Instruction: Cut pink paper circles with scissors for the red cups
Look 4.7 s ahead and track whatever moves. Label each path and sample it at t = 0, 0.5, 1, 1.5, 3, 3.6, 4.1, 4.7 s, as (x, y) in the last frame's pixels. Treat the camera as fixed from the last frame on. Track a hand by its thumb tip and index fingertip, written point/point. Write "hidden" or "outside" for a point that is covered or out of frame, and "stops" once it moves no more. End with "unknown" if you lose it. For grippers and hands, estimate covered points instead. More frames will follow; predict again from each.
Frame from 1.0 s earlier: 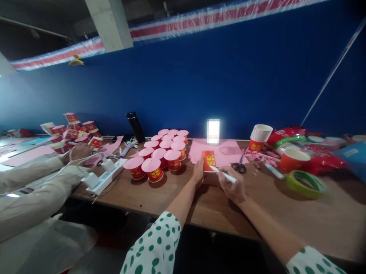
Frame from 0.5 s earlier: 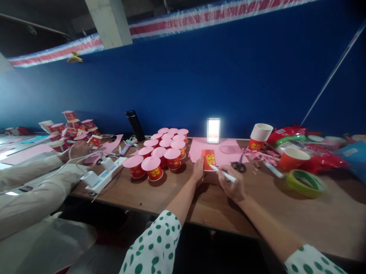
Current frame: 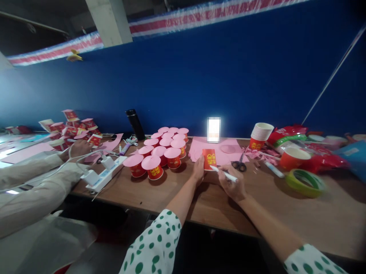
white glue pen: (225, 174) (224, 176) (225, 172) (224, 172) (227, 170) (229, 169) stops
right hand: (221, 171)/(219, 171) (220, 172)/(218, 174) (222, 170)/(220, 169) (221, 171)/(219, 169) (225, 168)/(223, 168) (226, 166)/(224, 168) (226, 167)/(225, 170) (229, 167)/(227, 168)

